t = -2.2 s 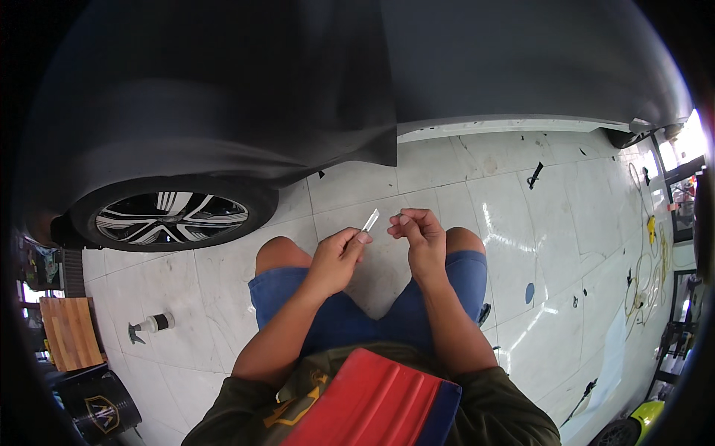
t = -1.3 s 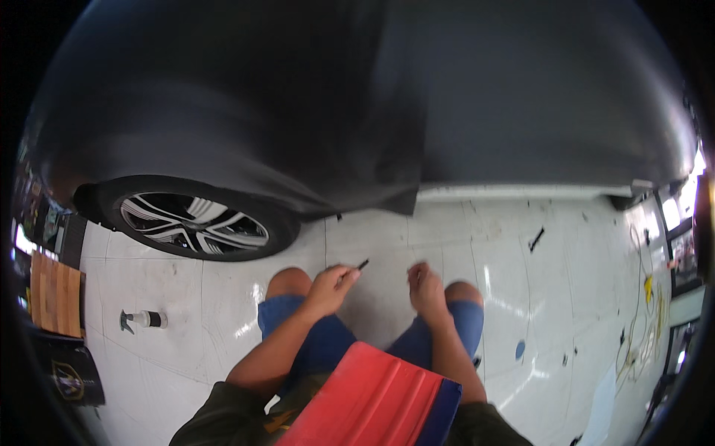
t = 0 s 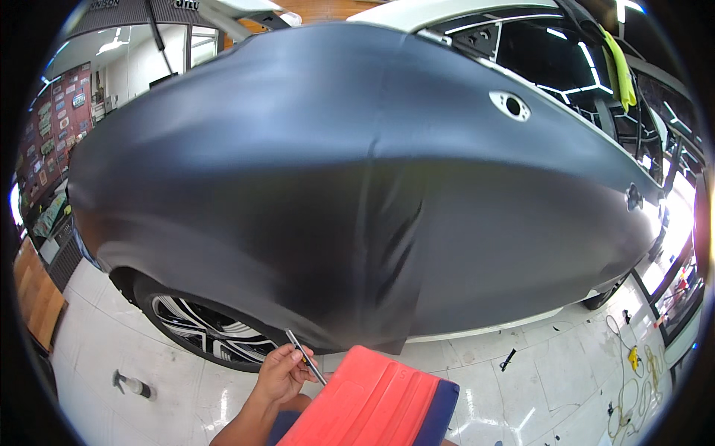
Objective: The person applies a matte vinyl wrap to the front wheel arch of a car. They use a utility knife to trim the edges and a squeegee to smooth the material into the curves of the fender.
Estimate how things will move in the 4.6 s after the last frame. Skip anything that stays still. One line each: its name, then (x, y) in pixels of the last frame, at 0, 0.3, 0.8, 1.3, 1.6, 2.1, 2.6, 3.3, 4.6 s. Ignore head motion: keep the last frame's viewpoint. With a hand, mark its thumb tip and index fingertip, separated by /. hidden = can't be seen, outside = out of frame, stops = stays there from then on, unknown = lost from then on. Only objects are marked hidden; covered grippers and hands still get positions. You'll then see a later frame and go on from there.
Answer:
snap-off utility knife: (306, 357) (371, 266) (438, 101) (415, 88) (415, 87) (412, 89) (406, 118) (395, 169) (383, 205)
left hand: (296, 352)/(305, 350) (342, 239)/(337, 221) (275, 106)/(281, 69) unknown
right hand: (333, 378)/(332, 361) (382, 284)/(381, 275) (426, 103)/(426, 120) (405, 97)/(414, 99) (404, 97)/(412, 99) (404, 100)/(410, 104) (398, 131)/(404, 136) (387, 187)/(395, 188) (380, 215)/(390, 218)

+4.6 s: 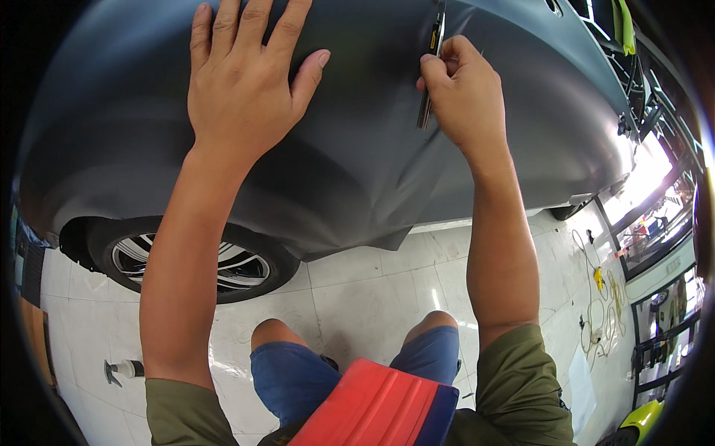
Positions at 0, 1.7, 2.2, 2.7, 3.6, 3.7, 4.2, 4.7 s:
snap-off utility knife: (433, 50) (385, 177) (384, 200) (382, 214) (380, 231) stops
right hand: (433, 59)/(437, 67) (381, 197)/(389, 203) (378, 216)/(386, 221) (374, 227)/(381, 231) (373, 239)/(380, 242) stops

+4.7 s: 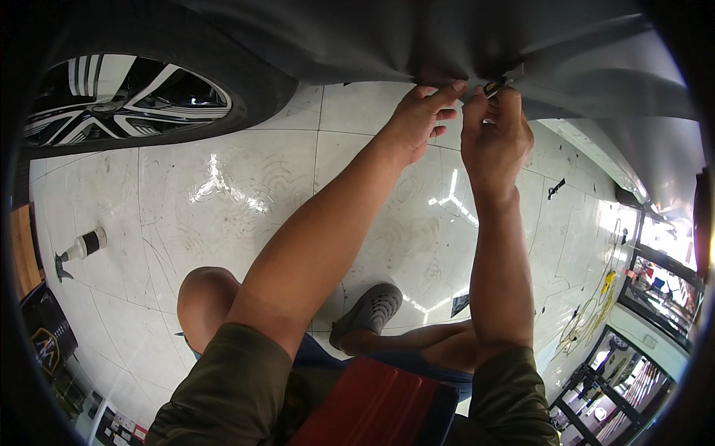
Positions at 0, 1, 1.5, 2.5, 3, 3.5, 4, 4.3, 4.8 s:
snap-off utility knife: (497, 86) (463, 97) (452, 101) (442, 121) (466, 153) (457, 134) (534, 257) (640, 359) hidden
strip of matte dark vinyl: hidden hidden hidden hidden (474, 99) (469, 108) (553, 151) (678, 236) hidden
left hand: (457, 82)/(458, 92) (441, 95)/(434, 97) (441, 97)/(430, 97) (441, 106)/(428, 116) (425, 107)/(419, 109) (419, 95)/(410, 94) (439, 114)/(437, 115) (651, 208)/(620, 177) unknown
right hand: (480, 91)/(487, 105) (451, 101)/(457, 110) (443, 106)/(449, 113) (444, 143)/(447, 140) (468, 152)/(452, 152) (462, 113)/(460, 116) (574, 227)/(573, 230) (664, 334)/(663, 339) unknown

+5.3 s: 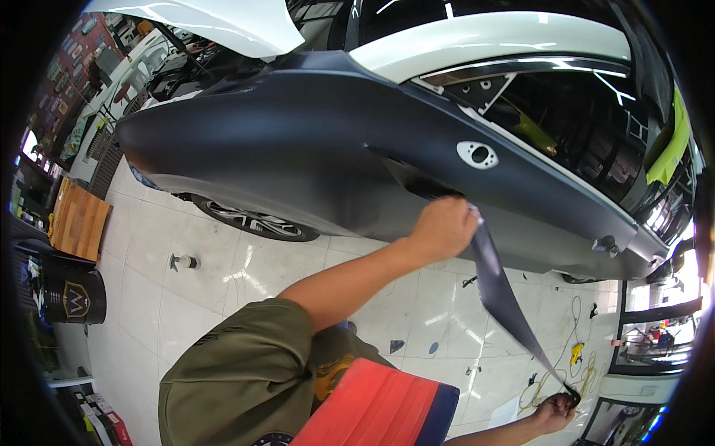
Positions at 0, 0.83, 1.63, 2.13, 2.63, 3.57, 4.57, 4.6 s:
snap-off utility knife: hidden hidden (527, 315) (494, 347) (507, 357) (485, 384) (447, 392) (449, 392)
strip of matte dark vinyl: (492, 273) (566, 313) (475, 323) hidden hidden hidden hidden hidden
matte-wrapped front car door: (520, 212) (520, 212) (520, 212) (520, 212) (520, 212) (468, 182) (490, 218) (491, 220)
left hand: (476, 214)/(465, 216) (597, 219)/(595, 210) (449, 333)/(444, 328) (335, 424)/(323, 416) (509, 370)/(503, 369) (488, 392)/(488, 395) (448, 402)/(452, 403) (450, 401)/(453, 402)
right hand: (575, 408)/(572, 405) (581, 425)/(576, 427) (526, 331)/(521, 328) (494, 350)/(490, 345) (523, 341)/(517, 337) (618, 276)/(611, 274) (620, 335)/(613, 329) (621, 336)/(614, 330)

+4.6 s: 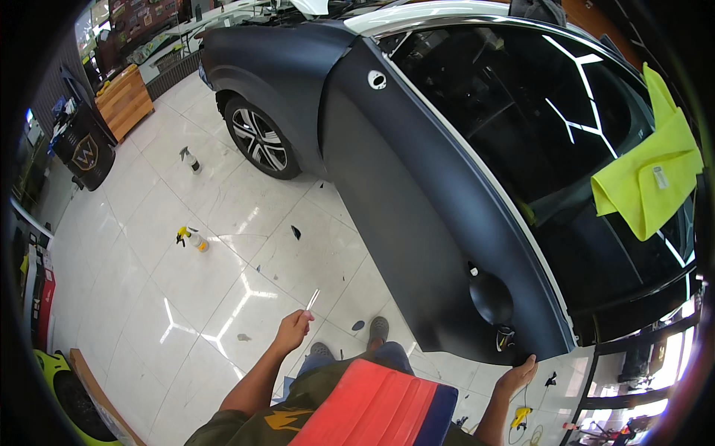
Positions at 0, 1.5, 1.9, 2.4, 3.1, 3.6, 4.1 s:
snap-off utility knife: (311, 303) (202, 237) (219, 185) (238, 75) (301, 39) (297, 33) (298, 20)
red squeegee with blue edge: (380, 407) (380, 407) (380, 407) (338, 198) (324, 151) (305, 154) (270, 110)
matte-wrapped front car door: (438, 212) (410, 187) stops
left hand: (306, 312)/(312, 321) (202, 251)/(208, 247) (217, 194)/(219, 193) (240, 77)/(244, 78) (303, 32)/(313, 30) (301, 29)/(310, 27) (302, 21)/(312, 20)
right hand: (535, 356)/(529, 350) (326, 244)/(331, 239) (267, 117)/(290, 87) (307, 106)/(324, 104) (306, 104)/(321, 101) (297, 95)/(309, 92) (281, 96)/(291, 95)

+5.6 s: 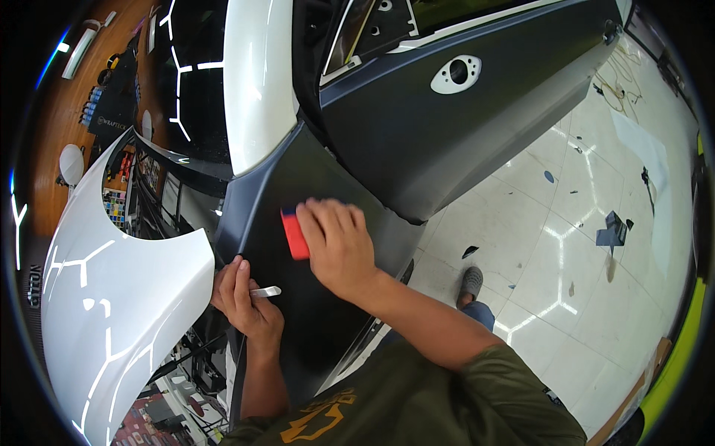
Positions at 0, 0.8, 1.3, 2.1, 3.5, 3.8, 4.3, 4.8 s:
snap-off utility knife: (263, 292) (243, 280) hidden hidden (369, 388) (377, 420) (372, 426) (362, 424)
red squeegee with blue edge: (295, 233) (327, 185) (415, 237) (421, 226) (459, 314) (432, 374) (395, 413) (387, 419)
left hand: (244, 283)/(241, 261) (239, 275)/(230, 252) (204, 261)/(191, 238) (174, 251)/(148, 227) (377, 395)/(371, 385) (386, 425)/(381, 416) (381, 432)/(377, 424) (372, 432)/(365, 423)
right hand: (311, 221)/(307, 193) (332, 207)/(342, 188) (414, 248)/(417, 232) (418, 232)/(417, 224) (460, 320)/(454, 311) (430, 379)/(423, 371) (395, 418)/(384, 413) (382, 426)/(373, 418)

